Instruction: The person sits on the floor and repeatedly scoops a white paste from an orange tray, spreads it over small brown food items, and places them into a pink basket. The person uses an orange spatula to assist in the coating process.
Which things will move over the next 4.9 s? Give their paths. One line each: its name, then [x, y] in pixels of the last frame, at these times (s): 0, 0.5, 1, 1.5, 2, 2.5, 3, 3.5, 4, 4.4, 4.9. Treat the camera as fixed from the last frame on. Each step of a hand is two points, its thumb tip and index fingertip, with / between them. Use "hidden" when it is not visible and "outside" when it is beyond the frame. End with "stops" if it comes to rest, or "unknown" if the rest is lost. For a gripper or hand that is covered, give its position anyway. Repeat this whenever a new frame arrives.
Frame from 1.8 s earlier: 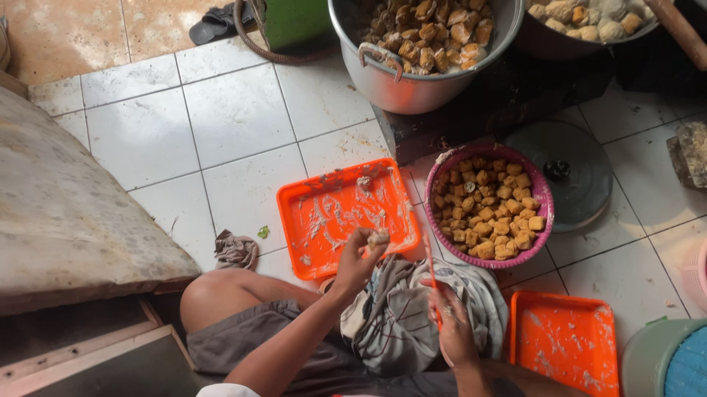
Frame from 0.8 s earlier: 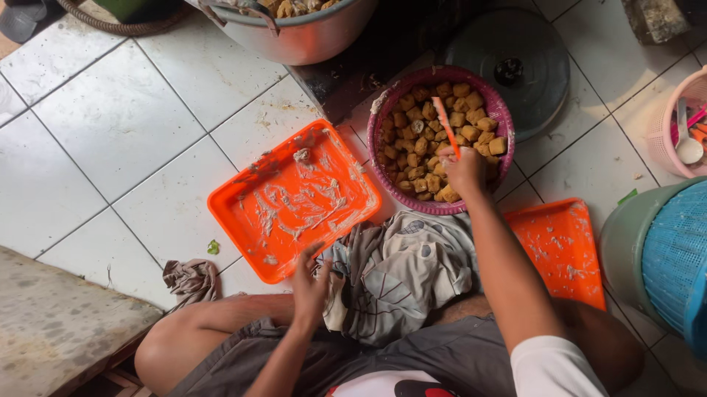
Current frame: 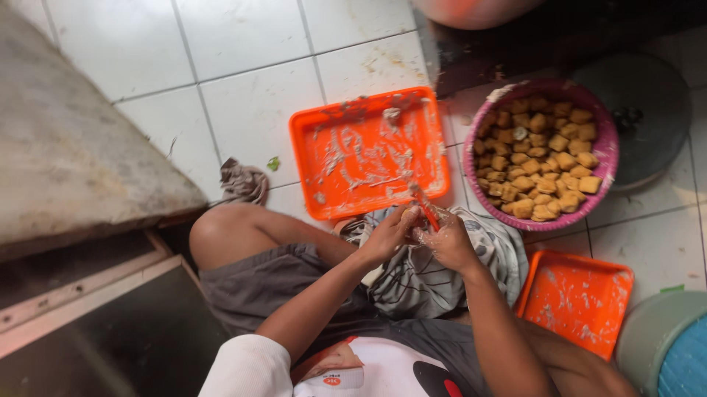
orange spatula: [424, 205] [427, 160] [387, 157] [427, 129] [395, 119] [350, 126] [402, 144] [444, 186] [467, 183] [444, 203] [459, 211]
brown fried tofu piece: hidden hidden hidden hidden hidden hidden hidden [404, 216] [416, 194] [427, 180] [433, 200]
left hand: [411, 210]/[424, 215] [314, 173]/[306, 163] [310, 182]/[303, 167] [312, 184]/[304, 168] [314, 188]/[307, 172] [315, 177]/[309, 165] [312, 152]/[314, 141] [404, 211]/[408, 191] [407, 192]/[409, 199] [414, 193]/[415, 190] [405, 197]/[423, 199]
right hand: [412, 229]/[410, 213] [431, 177]/[428, 170] [413, 165]/[412, 159] [430, 145]/[433, 143] [414, 133]/[416, 130] [367, 129]/[369, 133] [403, 168]/[403, 173] [420, 216]/[423, 211] [451, 216]/[435, 212] [448, 236]/[435, 217] [467, 240]/[467, 221]

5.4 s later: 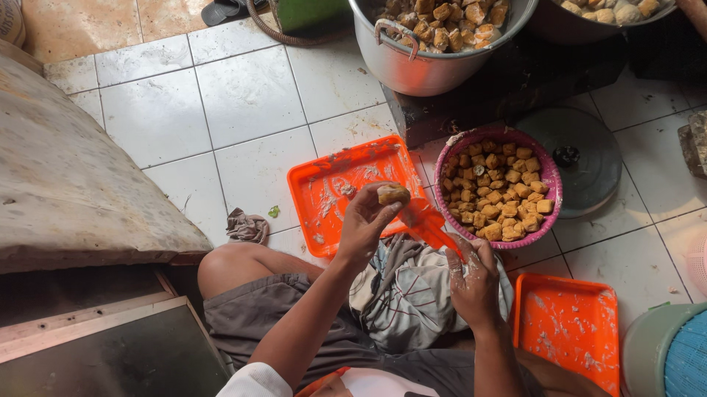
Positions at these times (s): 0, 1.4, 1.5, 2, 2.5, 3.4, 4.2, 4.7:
orange plastic tray smeared with paste: [356, 193] [356, 193] [356, 193] [356, 193] [356, 193] [364, 209] stops
orange spatula: [430, 226] [554, 231] [555, 210] [499, 207] [449, 198] [360, 247] [376, 250] [326, 234]
left hand: [397, 207]/[396, 188] [419, 113]/[411, 93] [405, 183]/[397, 174] [413, 262]/[413, 254] [410, 226]/[418, 230] [305, 253]/[302, 251] [306, 257]/[304, 254] [306, 250]/[304, 248]
right hand: [449, 252]/[451, 234] [515, 247]/[514, 246] [518, 227]/[518, 228] [508, 226]/[513, 224] [425, 227]/[425, 221] [379, 246]/[384, 246] [393, 245]/[400, 239] [330, 235]/[341, 253]

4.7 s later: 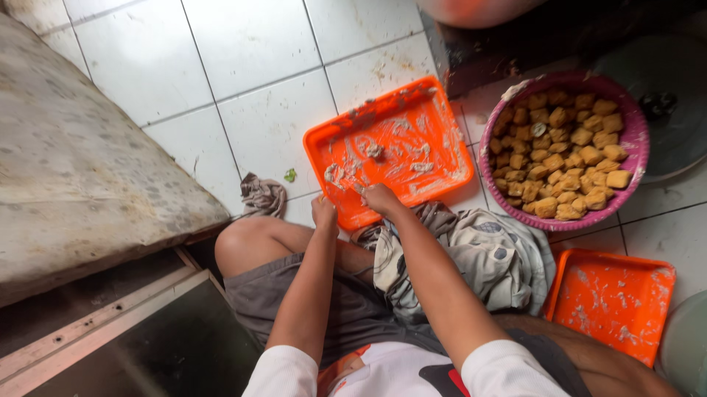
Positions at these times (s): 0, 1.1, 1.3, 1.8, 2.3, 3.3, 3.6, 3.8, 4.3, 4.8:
orange plastic tray smeared with paste: [389, 153] [386, 160] [386, 160] [386, 160] [386, 160] [386, 160] [386, 160] [386, 160] [386, 160] [380, 169]
orange spatula: [349, 182] [501, 155] [481, 177] [499, 199] [507, 221] [489, 227] [509, 246] [531, 255] [477, 180] [443, 183]
brown fried tofu piece: hidden [439, 160] [449, 159] [469, 179] [473, 203] [453, 202] [457, 162] [543, 9] hidden hidden
left hand: [326, 198]/[324, 194] [443, 159]/[442, 162] [461, 161]/[450, 161] [460, 178]/[484, 163] [466, 206]/[489, 185] [460, 219]/[457, 197] [468, 169]/[466, 169] [554, 25]/[537, 4] [360, 169]/[340, 154] [328, 200]/[324, 197]
right hand: [353, 184]/[365, 203] [503, 190]/[468, 197] [486, 209]/[463, 202] [515, 227]/[506, 224] [513, 244]/[527, 212] [497, 260]/[490, 239] [506, 274]/[500, 261] [524, 284]/[513, 268] [458, 203]/[454, 201] [420, 193]/[427, 197]

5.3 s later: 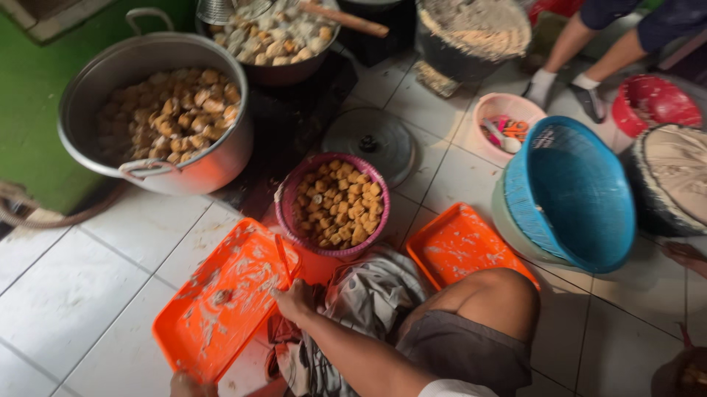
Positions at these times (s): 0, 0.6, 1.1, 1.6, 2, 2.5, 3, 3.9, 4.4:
orange plastic tray smeared with paste: [225, 300] [319, 222] [462, 111] [502, 103] [516, 101] [516, 108] [518, 105] [517, 118] [511, 112]
orange spatula: [284, 262] [400, 228] [572, 136] [546, 147] [559, 149] [560, 151] stops
left hand: [188, 351]/[178, 357] [275, 302]/[254, 294] [246, 227]/[251, 217] [264, 210]/[263, 201] [262, 209]/[265, 201] [243, 212]/[248, 205] [242, 211]/[246, 206] [229, 221]/[237, 216] [232, 219]/[238, 215]
right hand: [273, 287]/[290, 288] [377, 248]/[372, 245] [507, 149]/[502, 151] [509, 138]/[503, 140] [519, 139]/[513, 138] [517, 141]/[512, 141] [521, 141]/[515, 140] [525, 146]/[519, 147] [522, 146]/[518, 146]

